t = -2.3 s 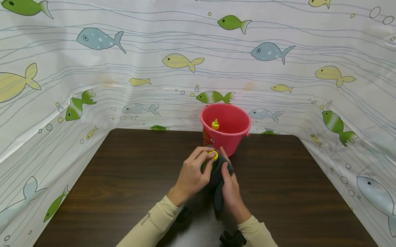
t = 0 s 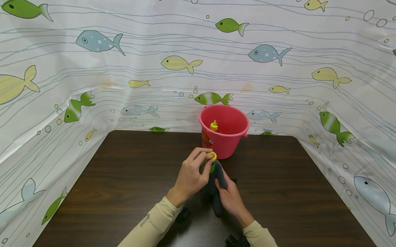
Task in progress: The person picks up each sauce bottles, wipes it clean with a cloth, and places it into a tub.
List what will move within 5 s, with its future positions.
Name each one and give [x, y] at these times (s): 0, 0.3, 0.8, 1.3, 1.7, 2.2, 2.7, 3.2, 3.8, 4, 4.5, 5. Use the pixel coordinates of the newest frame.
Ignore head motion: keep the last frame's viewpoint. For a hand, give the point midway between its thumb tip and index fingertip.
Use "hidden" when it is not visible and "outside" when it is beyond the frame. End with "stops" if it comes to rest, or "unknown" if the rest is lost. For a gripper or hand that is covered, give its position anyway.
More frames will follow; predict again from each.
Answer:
dark gray cloth: [217, 185] [217, 188] [216, 190] [215, 190] [216, 186] [218, 177] [221, 163] [220, 168] [216, 171] [216, 170] [216, 170] [216, 176]
right hand: [211, 170] [210, 173] [213, 181] [213, 180] [212, 172] [212, 163] [220, 152] [219, 155] [213, 158] [212, 158] [210, 157] [210, 163]

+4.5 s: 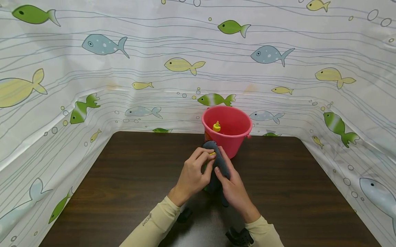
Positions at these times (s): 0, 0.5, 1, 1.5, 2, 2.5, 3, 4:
dark gray cloth: [218, 171] [219, 176] [219, 186] [219, 190] [219, 188] [221, 176] [223, 168] [220, 168]
right hand: [212, 158] [213, 163] [214, 172] [217, 181] [213, 175] [217, 161] [222, 156] [214, 156]

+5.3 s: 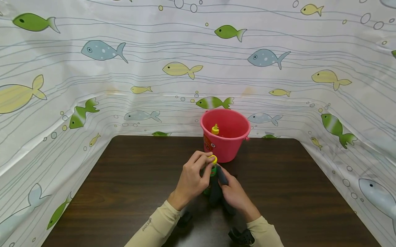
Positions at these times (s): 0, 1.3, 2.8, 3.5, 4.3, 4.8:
dark gray cloth: [218, 188] [220, 191] [221, 168] [218, 167] [219, 171] [219, 184]
right hand: [212, 171] [212, 177] [218, 153] [211, 157] [210, 160] [211, 171]

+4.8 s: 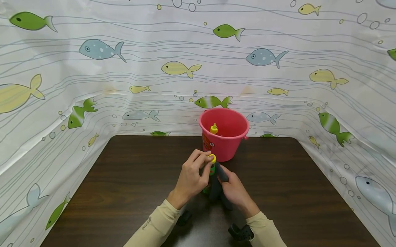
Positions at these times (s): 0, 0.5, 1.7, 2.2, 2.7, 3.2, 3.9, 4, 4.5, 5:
dark gray cloth: [218, 183] [219, 189] [219, 175] [221, 166] [219, 171] [217, 171] [217, 184] [217, 186] [218, 190] [219, 191]
right hand: [210, 170] [211, 180] [214, 157] [222, 151] [216, 155] [212, 157] [209, 164] [210, 166] [210, 176] [210, 179]

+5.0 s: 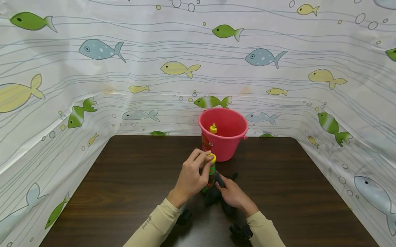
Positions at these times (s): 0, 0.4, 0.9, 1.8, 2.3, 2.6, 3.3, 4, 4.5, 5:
dark gray cloth: [218, 191] [218, 191] [219, 182] [222, 166] [221, 168] [220, 169] [215, 171] [215, 182] [216, 187] [217, 189]
right hand: [209, 178] [209, 174] [213, 163] [225, 152] [221, 153] [218, 153] [209, 156] [210, 165] [210, 170] [210, 171]

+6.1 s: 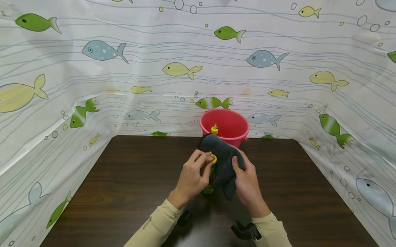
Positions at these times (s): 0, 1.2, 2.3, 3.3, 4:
dark gray cloth: [223, 163] [218, 172] [215, 186] [217, 191] [219, 168]
right hand: [226, 152] [216, 158] [209, 167] [209, 172] [217, 153]

